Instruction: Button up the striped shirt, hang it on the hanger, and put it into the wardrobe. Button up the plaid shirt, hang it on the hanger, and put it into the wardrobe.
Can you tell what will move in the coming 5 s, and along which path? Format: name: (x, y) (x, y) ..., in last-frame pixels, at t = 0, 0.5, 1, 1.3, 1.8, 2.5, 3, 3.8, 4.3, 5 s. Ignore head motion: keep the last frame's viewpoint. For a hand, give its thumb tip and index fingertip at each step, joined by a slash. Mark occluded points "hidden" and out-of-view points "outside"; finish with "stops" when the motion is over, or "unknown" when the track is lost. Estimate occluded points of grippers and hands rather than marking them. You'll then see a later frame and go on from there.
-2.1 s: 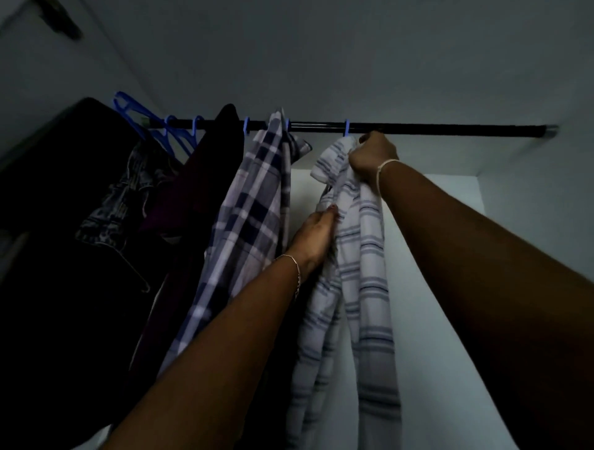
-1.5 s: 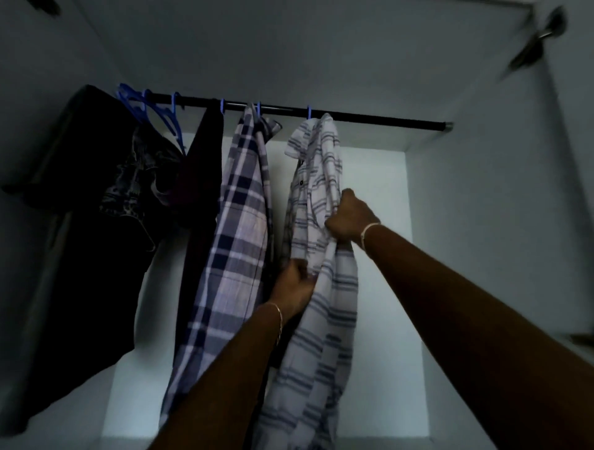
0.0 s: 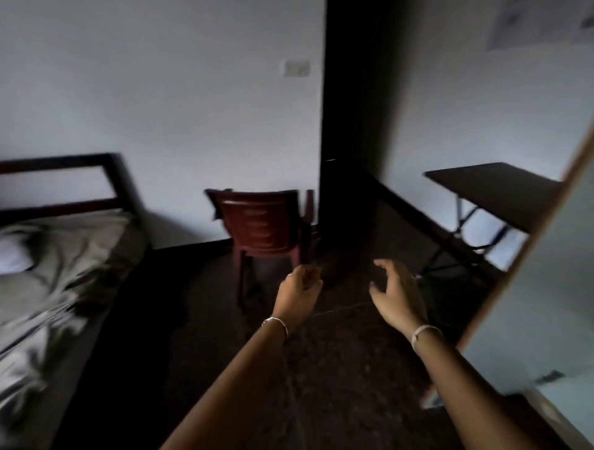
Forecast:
pale pink plaid shirt: (13, 251) (13, 251) (13, 251) (13, 251) (13, 251) (4, 248) (8, 248) (4, 210) outside outside
left hand: (320, 283)/(319, 275) (99, 279)/(97, 274) (4, 252)/(3, 251) outside outside outside (5, 243)/outside outside outside outside
right hand: (371, 285)/(375, 264) (144, 263)/(144, 250) (55, 236)/(55, 230) (28, 229)/(26, 223) (6, 222)/(3, 220) (9, 247)/(14, 239) (10, 238)/(22, 246) outside outside outside

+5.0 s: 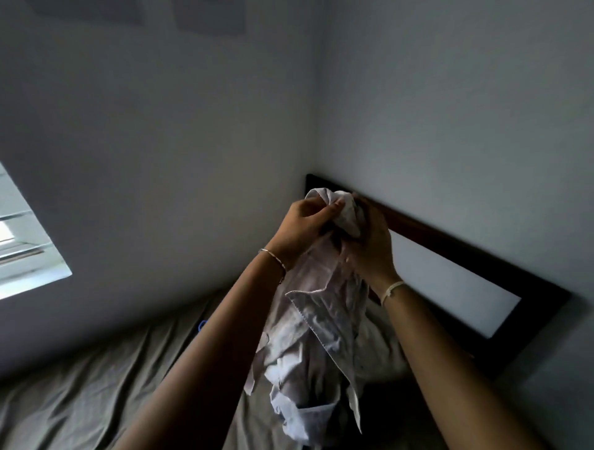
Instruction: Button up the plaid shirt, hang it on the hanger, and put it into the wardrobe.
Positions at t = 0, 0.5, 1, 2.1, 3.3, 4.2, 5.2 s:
pale pink plaid shirt: (317, 320) (343, 290) (368, 305) (386, 376) (334, 312) (345, 318) (279, 335)
left hand: (342, 201)/(339, 218) (321, 215)/(309, 173) (318, 197)/(315, 199) (251, 168)/(286, 173) (329, 246)/(307, 228) (322, 95)/(331, 83) (231, 130)/(219, 172)
right hand: (334, 231)/(348, 200) (359, 167)/(354, 150) (436, 134)/(419, 122) (532, 293)/(517, 282) (396, 169)/(391, 149) (420, 217)/(462, 218) (312, 260)/(307, 251)

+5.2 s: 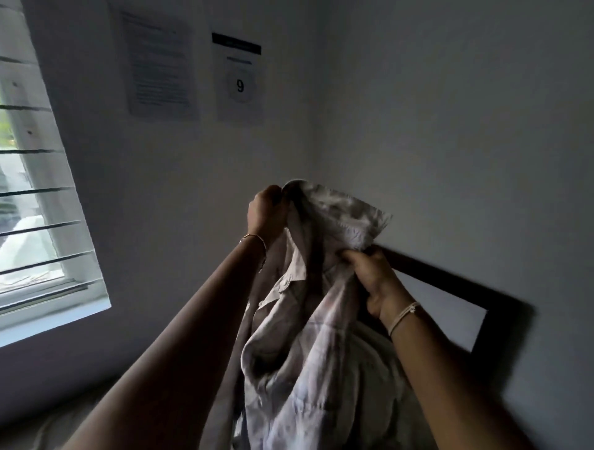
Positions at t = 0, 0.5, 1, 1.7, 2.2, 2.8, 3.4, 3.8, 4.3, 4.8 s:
pale pink plaid shirt: (306, 325) (337, 394) outside outside outside stops
blue plastic hanger: (245, 361) (245, 361) (245, 361) (245, 361) (245, 361) (247, 360) (261, 347) (293, 336) (334, 347) (359, 345)
left hand: (290, 188)/(281, 209) (336, 282)/(340, 286) (367, 324)/(366, 324) (343, 366)/(346, 363) (290, 366)/(291, 363) (261, 390)/(262, 388) (262, 370)/(266, 371) (279, 356)/(275, 353) (315, 360)/(315, 356) (361, 364)/(360, 360)
right hand: (336, 252)/(332, 250) (387, 320)/(388, 320) (416, 356)/(414, 360) (374, 379)/(401, 368) (306, 364)/(307, 353) (255, 370)/(260, 372) (265, 359)/(266, 358) (292, 354)/(295, 350) (359, 358)/(367, 351) (377, 369)/(382, 357)

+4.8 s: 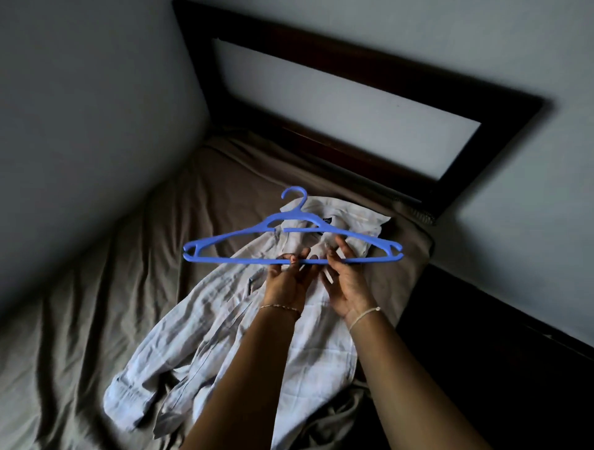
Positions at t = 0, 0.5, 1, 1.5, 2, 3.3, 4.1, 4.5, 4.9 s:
pale pink plaid shirt: (288, 320) (298, 328) (296, 325) (306, 316) (297, 333) (284, 341) (283, 337) (281, 334) (271, 339)
blue plastic hanger: (293, 235) (287, 197) (277, 196) (295, 200) (311, 212) (295, 215) (302, 229) (319, 221) (320, 224)
left hand: (299, 260)/(296, 259) (293, 226)/(290, 221) (284, 222)/(281, 219) (300, 227)/(296, 224) (316, 240)/(313, 235) (260, 216)/(259, 211) (262, 200)/(259, 199) (295, 247)/(292, 246) (316, 249)/(314, 251)
right hand: (324, 257)/(329, 239) (351, 256)/(358, 255) (383, 238)/(383, 241) (400, 210)/(403, 202) (344, 251)/(340, 246) (326, 251)/(304, 225) (314, 265)/(295, 254) (309, 255)/(303, 252) (331, 277)/(349, 257)

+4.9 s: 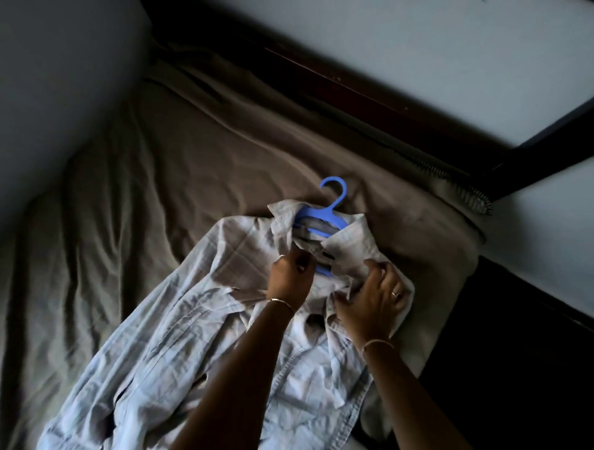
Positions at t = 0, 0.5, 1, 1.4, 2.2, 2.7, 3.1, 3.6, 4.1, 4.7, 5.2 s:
pale pink plaid shirt: (260, 334) (258, 321) (258, 319) (253, 321) (250, 313) (236, 330) outside hidden hidden hidden hidden
blue plastic hanger: (320, 226) (315, 228) (298, 221) (309, 222) (301, 217) (283, 213) (138, 367) hidden hidden hidden hidden
left hand: (314, 259)/(311, 260) (320, 260)/(307, 266) (308, 263)/(305, 267) (312, 257)/(312, 262) (305, 239)/(309, 250) (295, 269)/(286, 271) (3, 397)/outside unknown
right hand: (335, 298)/(363, 269) (385, 294)/(386, 273) (395, 281)/(377, 268) (351, 266)/(346, 253) (366, 263)/(380, 245) (339, 253)/(349, 238) outside/(402, 368) unknown

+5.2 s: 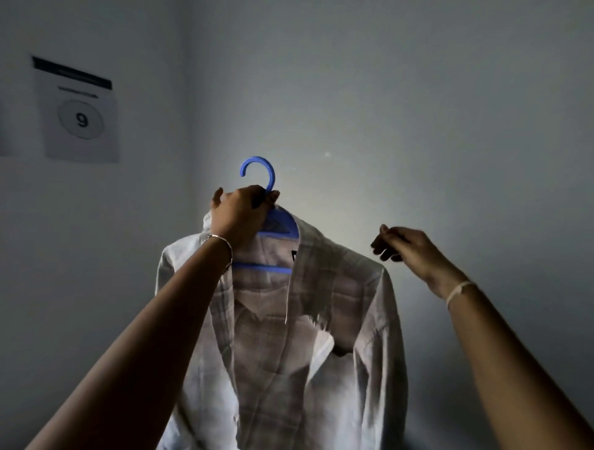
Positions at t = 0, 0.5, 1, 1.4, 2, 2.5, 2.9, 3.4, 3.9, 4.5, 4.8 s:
pale pink plaid shirt: (283, 343) (245, 356) (246, 354) (256, 346) (254, 347) (255, 342) (261, 340) (259, 336) (253, 334) (292, 329) (305, 324)
blue plastic hanger: (273, 227) (253, 242) (238, 232) (235, 230) (252, 232) (243, 222) (248, 222) (253, 234) (273, 216) (305, 208) (327, 201)
left hand: (273, 188)/(264, 204) (254, 200)/(251, 214) (229, 190)/(228, 207) (226, 191)/(227, 205) (245, 192)/(247, 205) (231, 195)/(236, 194) (210, 215)/(206, 242) (215, 209)/(204, 186) (213, 243)/(222, 230) (185, 258)/(179, 247) (183, 245)/(184, 244)
right hand: (380, 231)/(373, 248) (363, 246)/(359, 261) (342, 275)/(337, 238) (348, 235)/(340, 233) (318, 247)/(318, 254) (275, 227)/(283, 233) (282, 229)/(286, 231) (273, 237)/(276, 216) (287, 219)/(286, 197) (328, 218)/(312, 194) (347, 210)/(332, 184)

